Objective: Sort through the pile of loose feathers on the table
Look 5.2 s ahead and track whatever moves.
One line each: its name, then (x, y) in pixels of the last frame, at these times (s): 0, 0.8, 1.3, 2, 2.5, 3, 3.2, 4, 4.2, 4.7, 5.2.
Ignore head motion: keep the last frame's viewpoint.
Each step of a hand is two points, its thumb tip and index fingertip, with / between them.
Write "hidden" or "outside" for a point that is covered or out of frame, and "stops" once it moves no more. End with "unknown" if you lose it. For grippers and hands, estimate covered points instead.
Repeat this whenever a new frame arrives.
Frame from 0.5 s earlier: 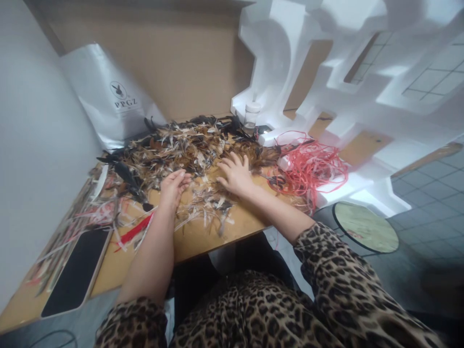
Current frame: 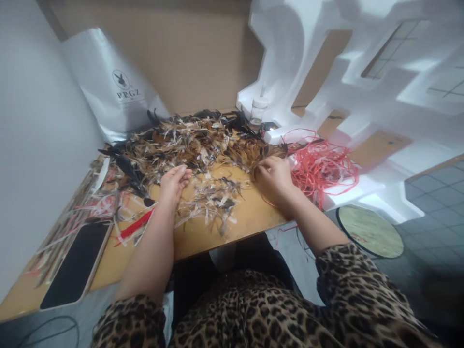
small bunch of pale brown feathers: hidden hidden hidden (181, 169) (194, 168) (197, 170) (201, 174) (196, 172) (196, 171) (189, 172) (190, 172)
left hand: (185, 170)/(186, 167) (187, 171)/(188, 169) (184, 170)/(184, 167) (180, 169)/(181, 169) (191, 177)/(192, 167) (194, 179)/(199, 170) (200, 180)/(201, 176) (198, 176)/(198, 176) (198, 176)/(197, 175) (192, 172)/(191, 172) (193, 173)/(191, 172)
right hand: (260, 166)/(258, 167) (268, 161)/(270, 166) (270, 158)/(270, 158) (201, 180)/(203, 179) (207, 173)/(208, 174) (211, 179)/(211, 178) (210, 177)/(211, 177) (196, 171)/(199, 172) (197, 168)/(200, 172) (209, 176)/(210, 177) (203, 170)/(205, 166)

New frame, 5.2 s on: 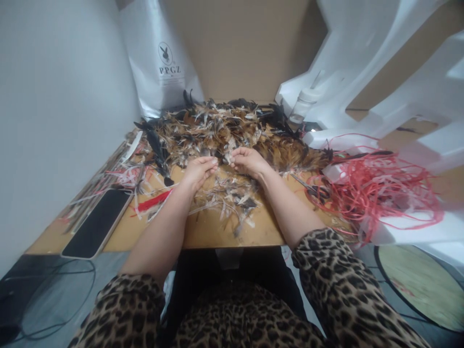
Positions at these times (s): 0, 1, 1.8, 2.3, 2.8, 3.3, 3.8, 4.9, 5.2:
right hand: (230, 160)/(232, 156) (224, 160)/(226, 161) (231, 153)/(234, 151) (232, 169)/(229, 168) (224, 162)/(225, 162) (228, 153)/(230, 153) (224, 174)/(222, 172) (225, 157)/(226, 158) (221, 159)/(224, 161)

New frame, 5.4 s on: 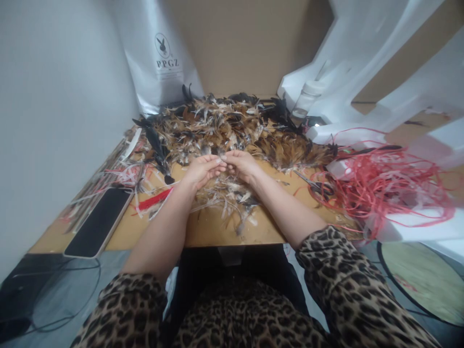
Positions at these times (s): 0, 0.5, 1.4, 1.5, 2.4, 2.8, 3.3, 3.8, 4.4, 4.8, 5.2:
small bunch of pale brown feathers: (221, 158) (223, 155) (222, 160) (222, 159) (197, 144) (193, 145) (191, 147) (206, 150) (205, 150) (205, 150) (210, 148)
left hand: (222, 162)/(223, 161) (222, 161)/(224, 160) (225, 165)/(225, 163) (225, 165)/(225, 163) (198, 147)/(198, 147) (194, 146)/(192, 146) (193, 147)/(192, 147) (206, 152)/(205, 151) (206, 151)/(205, 150) (207, 152)/(207, 150) (212, 152)/(212, 150)
right hand: (221, 157)/(225, 158) (224, 154)/(228, 156) (222, 157)/(226, 158) (222, 157)/(226, 158) (228, 152)/(228, 154) (209, 153)/(214, 158) (211, 154)/(215, 157) (229, 156)/(234, 156) (233, 155)/(231, 152) (236, 145)/(239, 150) (235, 143)/(236, 147)

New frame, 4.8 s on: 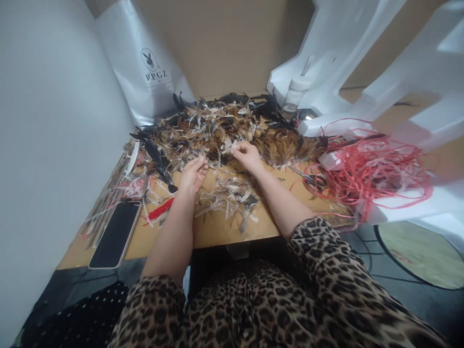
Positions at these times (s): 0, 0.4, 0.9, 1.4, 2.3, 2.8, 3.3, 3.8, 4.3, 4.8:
small bunch of pale brown feathers: (203, 159) (207, 157) (218, 164) (218, 163) (215, 159) (205, 152) (207, 155) (211, 155) (216, 157) (217, 158)
left hand: (205, 160)/(205, 158) (209, 161)/(209, 158) (217, 164)/(216, 164) (218, 165)/(218, 164) (212, 164)/(211, 165) (208, 161)/(208, 161) (210, 163)/(211, 160) (211, 163)/(212, 160) (213, 164)/(214, 162) (216, 165)/(218, 164)
right hand: (231, 151)/(235, 154) (230, 150)/(232, 153) (225, 165)/(227, 169) (223, 163)/(223, 164) (228, 156)/(230, 156) (224, 162)/(226, 163) (223, 156)/(224, 158) (216, 156)/(216, 158) (216, 157)/(219, 159) (217, 160)/(220, 161)

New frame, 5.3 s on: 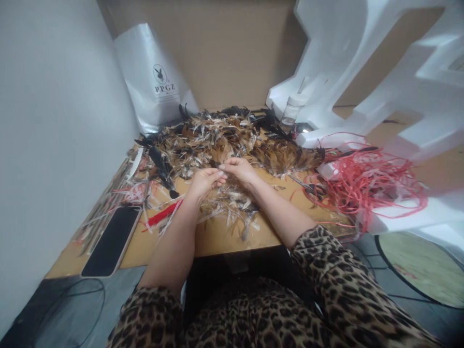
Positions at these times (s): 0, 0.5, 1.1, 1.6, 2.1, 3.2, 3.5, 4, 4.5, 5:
small bunch of pale brown feathers: (220, 163) (211, 163) (213, 164) (213, 165) (217, 167) (216, 165) (222, 163) stops
left hand: (224, 174)/(224, 174) (214, 167)/(215, 169) (217, 170)/(216, 170) (215, 170)/(213, 170) (219, 170)/(217, 171) (211, 167)/(211, 164) (217, 169)/(217, 166) (223, 173)/(223, 174) stops
right hand: (222, 167)/(224, 168) (232, 166)/(232, 167) (230, 166)/(227, 167) (226, 168)/(223, 170) (222, 174)/(220, 174) (218, 169)/(219, 162) (224, 161)/(227, 166) (225, 166)/(230, 169) stops

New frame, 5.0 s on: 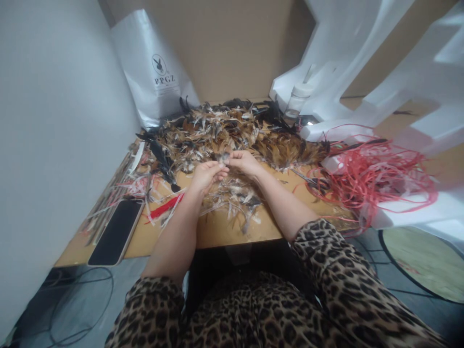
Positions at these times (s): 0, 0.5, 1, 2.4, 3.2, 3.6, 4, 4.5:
small bunch of pale brown feathers: (224, 159) (224, 161) (224, 160) (222, 158) (223, 159) (225, 160) (224, 161) (206, 153)
left hand: (225, 166)/(225, 167) (225, 166)/(226, 167) (227, 166)/(227, 168) (223, 163)/(222, 165) (224, 164)/(225, 166) (226, 166)/(224, 167) (227, 167)/(226, 169) (209, 157)/(210, 158)
right hand: (225, 162)/(228, 163) (225, 163)/(227, 164) (225, 163)/(226, 164) (224, 160)/(225, 161) (226, 162)/(227, 164) (226, 161)/(229, 163) (225, 162)/(227, 163) (241, 156)/(241, 156)

